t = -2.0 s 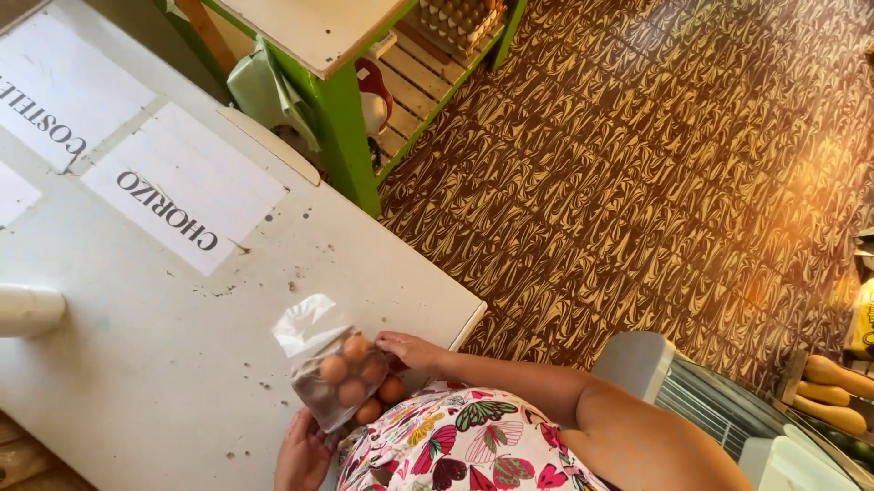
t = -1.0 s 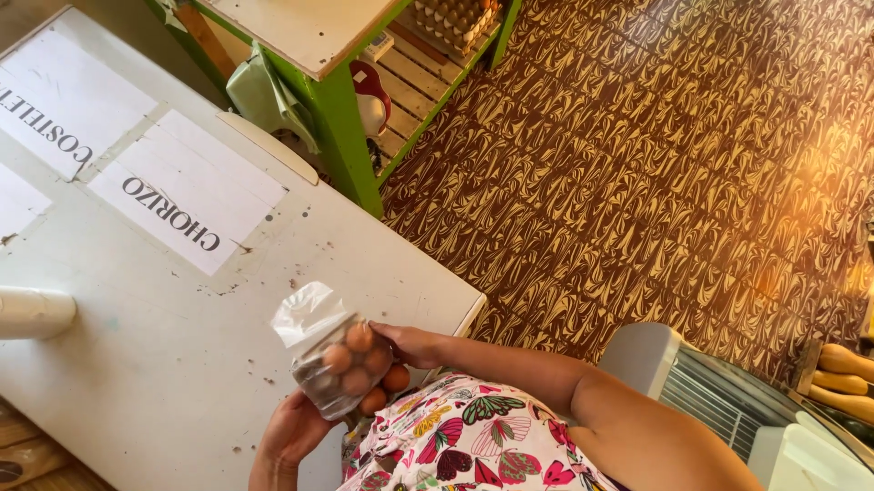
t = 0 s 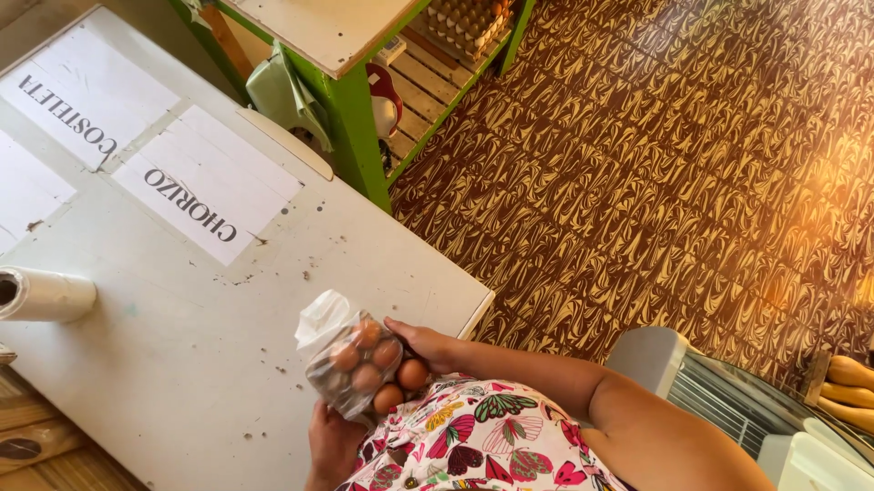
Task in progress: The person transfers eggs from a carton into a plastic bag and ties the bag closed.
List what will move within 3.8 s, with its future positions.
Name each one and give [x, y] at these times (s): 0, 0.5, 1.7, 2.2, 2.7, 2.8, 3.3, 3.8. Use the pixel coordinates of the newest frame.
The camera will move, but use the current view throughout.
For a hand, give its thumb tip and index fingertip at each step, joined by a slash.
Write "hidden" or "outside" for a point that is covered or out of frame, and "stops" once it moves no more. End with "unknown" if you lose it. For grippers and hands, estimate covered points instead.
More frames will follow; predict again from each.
clear plastic bag: [344, 351] [359, 345] [331, 339] [332, 335] [324, 336] [321, 335] [316, 334] [328, 330]
small carton of six brown eggs: [366, 367] [374, 362] [346, 362] [341, 360] [335, 358] [334, 358] [332, 353] [340, 350]
left hand: [336, 398]/[343, 386] [373, 407]/[366, 381] [350, 404]/[351, 386] unknown
right hand: [381, 318]/[364, 351] [393, 336]/[378, 347] [382, 338]/[382, 337] [377, 340]/[369, 335] [366, 333]/[362, 328] [362, 332]/[361, 326] [371, 336]/[371, 330] [386, 335]/[380, 332]

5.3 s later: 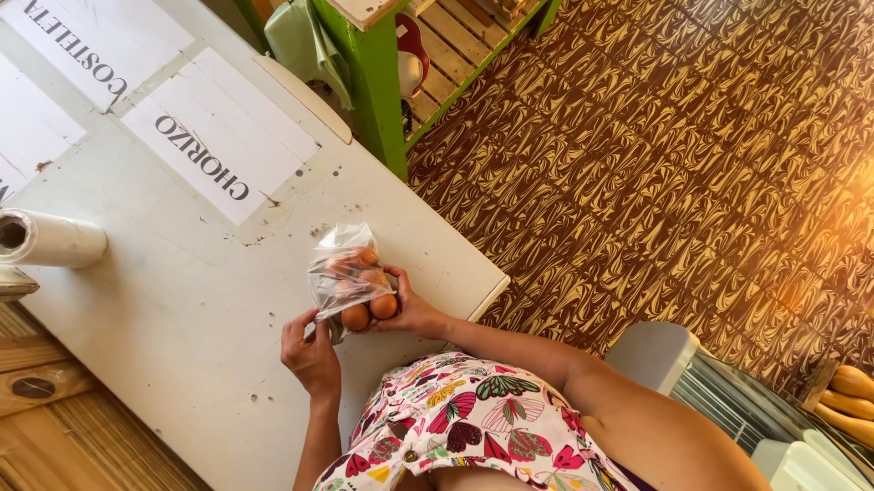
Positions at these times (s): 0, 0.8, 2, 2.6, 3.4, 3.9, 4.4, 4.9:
clear plastic bag: [347, 273] [342, 279] [297, 287] [294, 283] [287, 276] stops
small carton of six brown eggs: [355, 288] [351, 287] [306, 288] [301, 288] [289, 283] [284, 275] stops
left hand: [319, 317]/[317, 312] [332, 347]/[331, 346] [363, 269]/[354, 270] [349, 307]/[338, 287] [320, 302]/[293, 300] [317, 303]/[280, 295] [321, 301]/[288, 289] [324, 304]/[302, 295]
right hand: [376, 332]/[381, 265] [370, 322]/[375, 264] [369, 289]/[366, 273] [349, 269]/[349, 269] [336, 253]/[332, 249] [327, 265]/[326, 250] [339, 277]/[338, 270] [344, 278]/[351, 278]

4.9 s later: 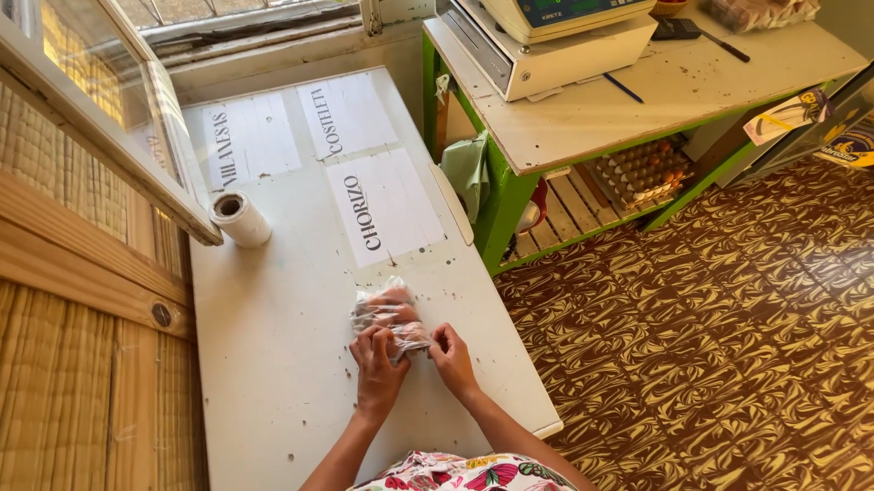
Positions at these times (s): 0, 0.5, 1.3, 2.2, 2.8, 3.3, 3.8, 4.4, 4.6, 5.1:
clear plastic bag: [388, 315] [390, 318] [389, 343] [393, 410] [388, 413] [376, 409] [380, 413] stops
small carton of six brown eggs: [388, 319] [392, 321] [390, 340] [396, 410] [389, 416] [382, 421] stops
left hand: [401, 357]/[392, 339] [414, 359]/[399, 338] [386, 419]/[393, 408] [343, 391]/[345, 389] [334, 437]/[332, 438] [337, 371]/[331, 374] [351, 371]/[346, 365] [352, 371]/[357, 361] [350, 374]/[350, 369] [349, 366]/[339, 381]
right hand: [429, 343]/[435, 346] [450, 346]/[448, 339] [436, 387]/[432, 385] [347, 427]/[348, 426] [342, 401]/[351, 392] [372, 359]/[379, 363] [384, 363]/[391, 363] [391, 353]/[382, 350] [393, 353]/[394, 360] [408, 354]/[418, 361]

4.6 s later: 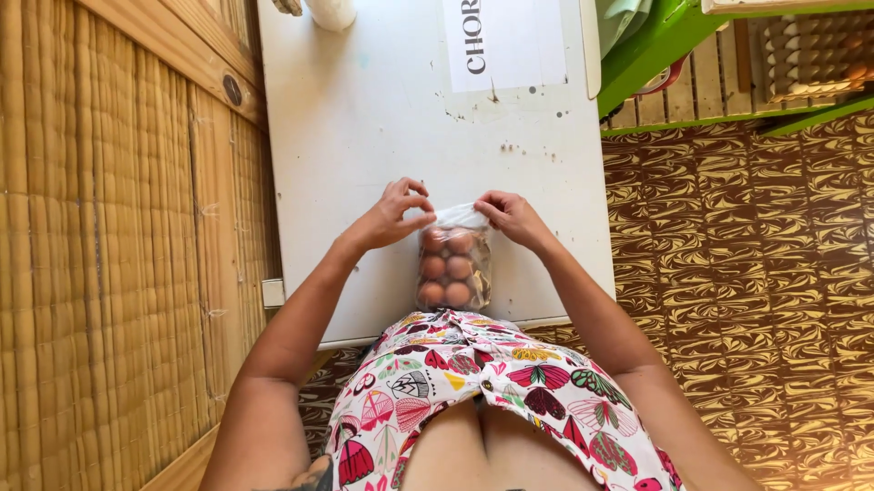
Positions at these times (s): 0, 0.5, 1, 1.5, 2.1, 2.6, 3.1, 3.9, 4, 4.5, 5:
clear plastic bag: [453, 259] [453, 258] [446, 257] [451, 265] [440, 203] [439, 226] [466, 257] [449, 256] [450, 257] [451, 252] [446, 250]
small carton of six brown eggs: [451, 269] [450, 266] [445, 264] [448, 270] [436, 205] [435, 228] [462, 260] [447, 266] stops
left hand: [432, 215]/[431, 208] [425, 202]/[411, 215] [389, 235]/[425, 222] [425, 227]/[414, 230] [472, 204]/[474, 181] [470, 178]/[471, 177] [464, 194]/[463, 195] [429, 216]/[428, 211] [432, 216]/[428, 218] [436, 215]/[434, 218] [436, 205]/[435, 201]
right hand: [478, 204]/[476, 211] [493, 209]/[501, 220] [484, 216]/[460, 210] [476, 222]/[473, 222] [495, 209]/[489, 208] [496, 190]/[490, 185] [473, 199]/[475, 189] [475, 211]/[467, 197] [477, 210]/[468, 202] [467, 220]/[467, 221] [470, 215]/[461, 212]

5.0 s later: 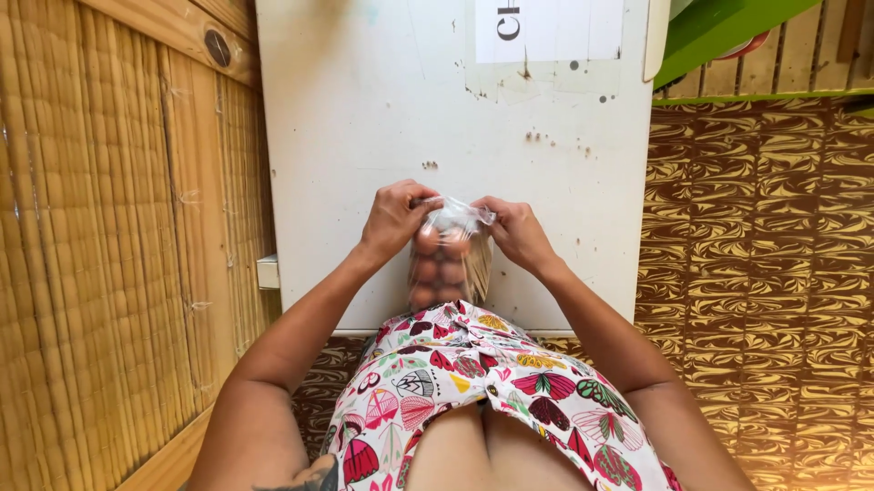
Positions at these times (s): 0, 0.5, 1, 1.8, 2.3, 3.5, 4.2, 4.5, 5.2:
clear plastic bag: [448, 255] [448, 258] [446, 272] [463, 290] [476, 299] [476, 303] [463, 301] stops
small carton of six brown eggs: [445, 267] [446, 270] [444, 275] [461, 298] [474, 305] [478, 310] [458, 309] stops
left hand: [440, 205]/[440, 199] [435, 204]/[422, 218] [462, 220]/[448, 225] [472, 303]/[472, 307] [480, 324]/[477, 312] [481, 303]/[472, 306] [467, 303]/[468, 279] [465, 293]/[468, 274] [467, 282]/[462, 282]
right hand: [479, 218]/[469, 214] [481, 222]/[473, 219] [465, 288]/[461, 288] [475, 336]/[480, 339] [483, 334]/[478, 330] [488, 295]/[483, 290] [477, 309]/[473, 302] [483, 301]/[479, 299] [492, 314]/[484, 306]

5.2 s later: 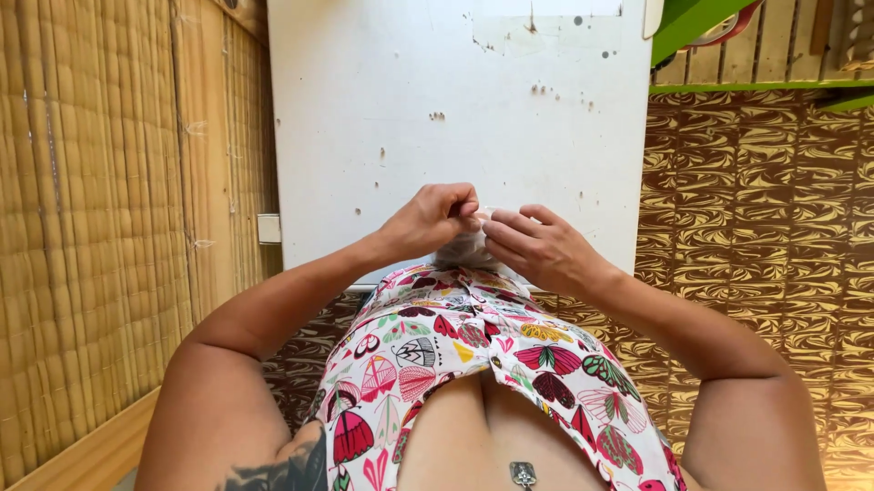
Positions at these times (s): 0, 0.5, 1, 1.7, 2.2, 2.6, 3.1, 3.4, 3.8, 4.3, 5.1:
left hand: [471, 225]/[467, 222] [462, 224]/[457, 232] [466, 244]/[455, 252] [466, 233]/[447, 250] [466, 234]/[449, 253] [469, 228]/[481, 223] [467, 232]/[468, 230] [463, 229]/[467, 228] [469, 228]/[472, 223] [472, 224]/[472, 219] [479, 220]/[472, 218]
right hand: [498, 248]/[490, 242] [488, 241]/[487, 242] [479, 253]/[477, 246] [477, 232]/[475, 228] [473, 227]/[471, 221] [482, 233]/[484, 230] [477, 228]/[478, 224] [478, 226]/[480, 221] [477, 227]/[481, 221] [480, 224]/[482, 217] [484, 220]/[487, 212]

